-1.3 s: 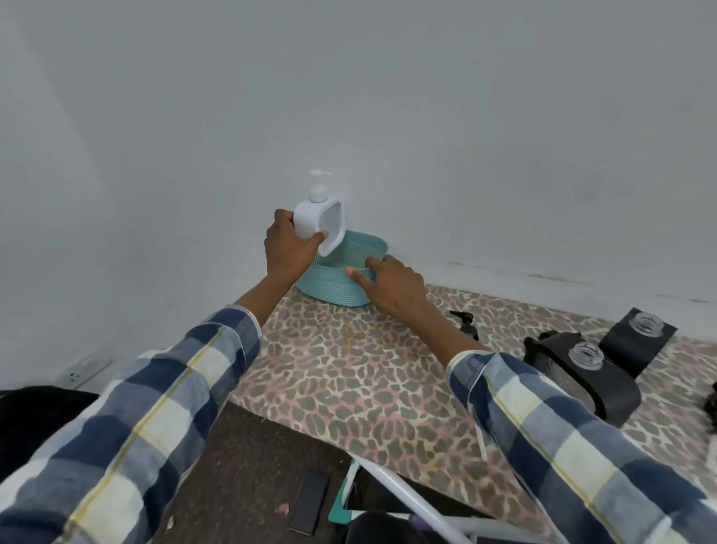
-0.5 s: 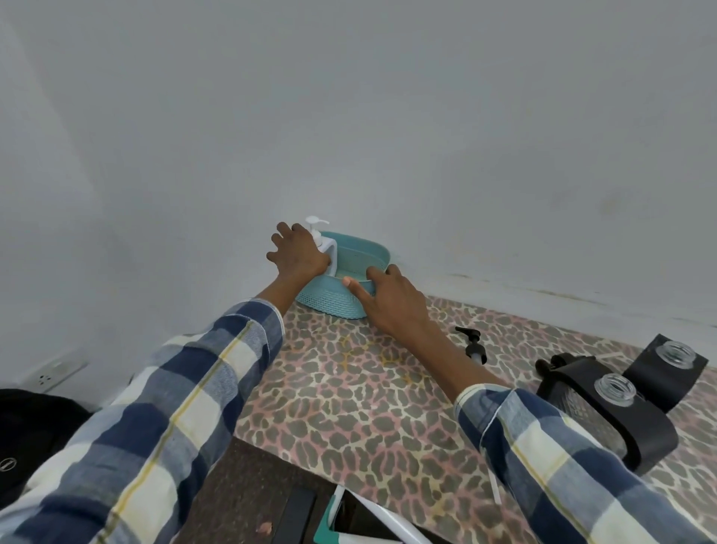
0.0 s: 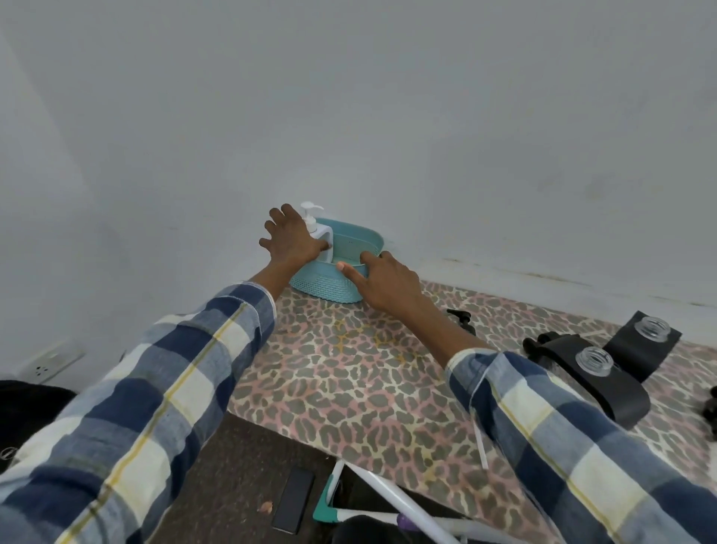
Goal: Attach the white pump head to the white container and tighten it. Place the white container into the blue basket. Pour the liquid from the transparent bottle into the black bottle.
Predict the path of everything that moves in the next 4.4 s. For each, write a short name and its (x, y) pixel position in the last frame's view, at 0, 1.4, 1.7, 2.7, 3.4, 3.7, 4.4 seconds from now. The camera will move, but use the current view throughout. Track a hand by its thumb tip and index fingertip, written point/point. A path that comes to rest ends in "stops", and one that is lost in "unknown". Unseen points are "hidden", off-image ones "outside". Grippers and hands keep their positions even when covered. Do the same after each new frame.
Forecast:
black square bottle: (592, 379) (594, 396) (599, 396) (604, 404) (634, 423) (630, 420) (627, 418)
left hand: (330, 245)/(289, 220) (661, 435)/(564, 347) (661, 441)/(574, 348) (644, 479)/(573, 363) (643, 489)/(612, 373) (646, 489)/(606, 371) (647, 488)/(596, 371)
right hand: (342, 261)/(364, 262) outside outside outside outside outside outside

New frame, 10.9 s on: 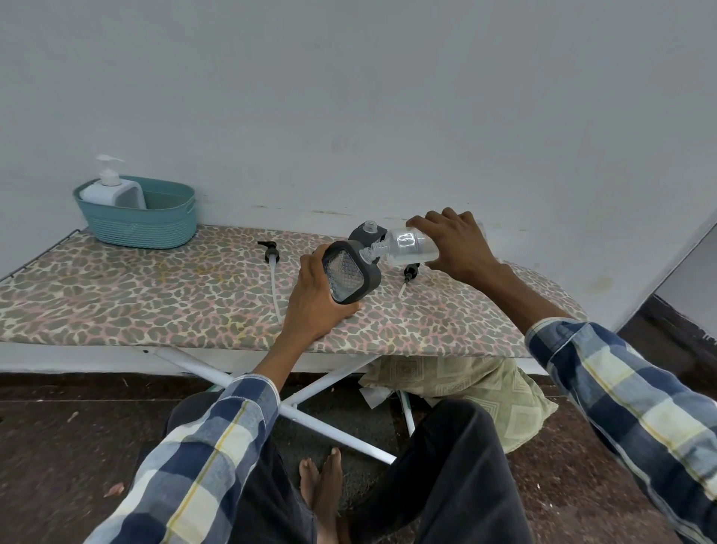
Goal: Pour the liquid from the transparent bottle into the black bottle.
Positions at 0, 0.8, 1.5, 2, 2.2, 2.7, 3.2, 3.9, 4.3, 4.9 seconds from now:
large transparent bottle: (412, 246) (412, 245) (412, 246) (413, 246) (413, 247) (413, 247) (414, 249) (436, 251) (466, 265) (469, 266)
right hand: (429, 262)/(414, 227) (429, 263)/(413, 227) (426, 263)/(414, 227) (425, 263)/(414, 226) (426, 265)/(414, 228) (426, 264)/(413, 226) (427, 267)/(415, 230) (414, 268)/(446, 239) (440, 264)/(474, 250) (470, 270)/(495, 273)

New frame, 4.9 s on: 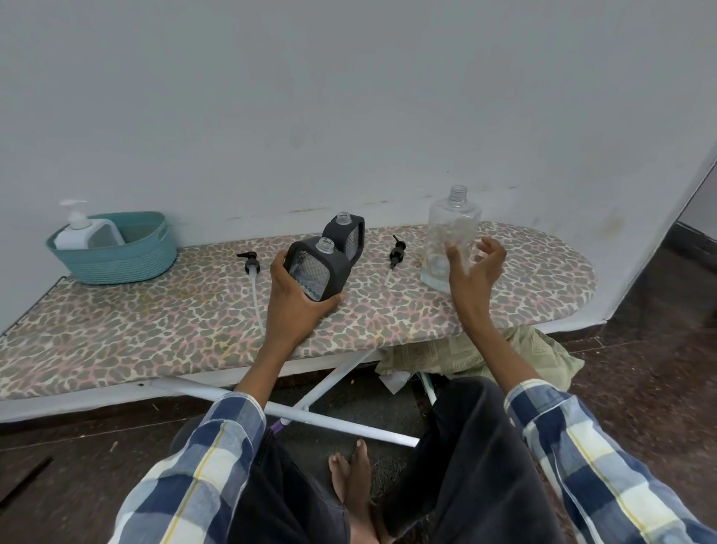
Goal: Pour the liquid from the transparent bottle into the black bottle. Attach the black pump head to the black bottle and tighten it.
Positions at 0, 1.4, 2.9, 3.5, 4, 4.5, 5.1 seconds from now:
black square bottle: (317, 269) (310, 280) stops
black pump head with tube: (397, 254) (401, 237) (374, 259) (370, 240) (348, 204) (327, 210) (307, 243)
left hand: (345, 295)/(290, 251) (303, 261)/(287, 264) (294, 258)/(288, 268) (294, 259)/(289, 271) (295, 259)/(288, 270) (299, 257)/(293, 267) (296, 259)/(294, 271)
right hand: (449, 245)/(478, 243) (375, 253)/(397, 247) (367, 263)/(379, 251) (372, 235)/(374, 246) (349, 204)/(354, 208) (326, 212)/(332, 201) (304, 255)/(311, 242)

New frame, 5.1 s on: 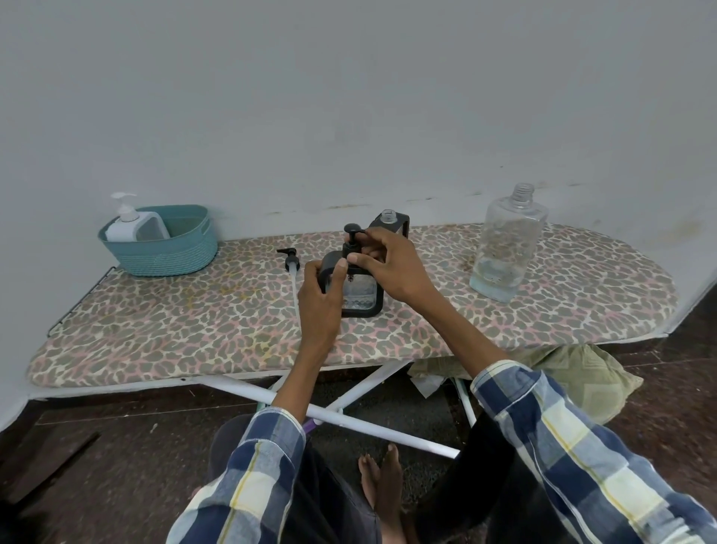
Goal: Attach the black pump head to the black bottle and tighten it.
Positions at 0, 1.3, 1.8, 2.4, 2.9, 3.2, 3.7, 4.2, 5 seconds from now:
left hand: (342, 260)/(337, 272) (326, 262)/(333, 280) stops
right hand: (349, 256)/(356, 241) (340, 268)/(351, 242) (348, 263)/(351, 245) stops

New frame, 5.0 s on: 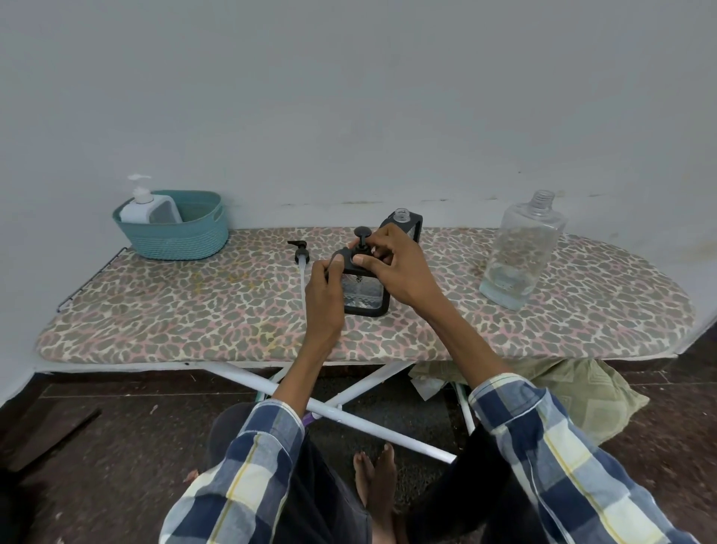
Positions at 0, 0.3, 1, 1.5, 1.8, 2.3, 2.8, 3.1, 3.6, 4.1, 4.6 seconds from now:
black square bottle: (362, 286) (361, 287) (363, 291) (369, 289) (369, 286) (375, 282) (380, 282) (383, 285) (384, 285) (377, 277) (284, 252)
black pump head with tube: (362, 245) (364, 242) (351, 257) (362, 249) (367, 244) (374, 237) (381, 239) (382, 247) (384, 248) (386, 249) (298, 215)
left hand: (337, 254)/(342, 275) (339, 258)/(343, 276) (326, 266)/(354, 259) (333, 256)/(355, 255) (339, 252)/(356, 259) (337, 253)/(344, 279) (388, 284)/(362, 280) (390, 287)/(364, 275) (390, 285)/(364, 274) (387, 300)/(360, 276) (290, 267)/(260, 251)
right hand: (357, 255)/(363, 245) (353, 250)/(369, 240) (351, 271)/(339, 261) (359, 262)/(352, 261) (360, 258)/(356, 256) (370, 250)/(369, 244) (375, 255)/(380, 240) (373, 235)/(381, 228) (385, 237)/(375, 223) (351, 285)/(393, 245) (267, 255)/(303, 211)

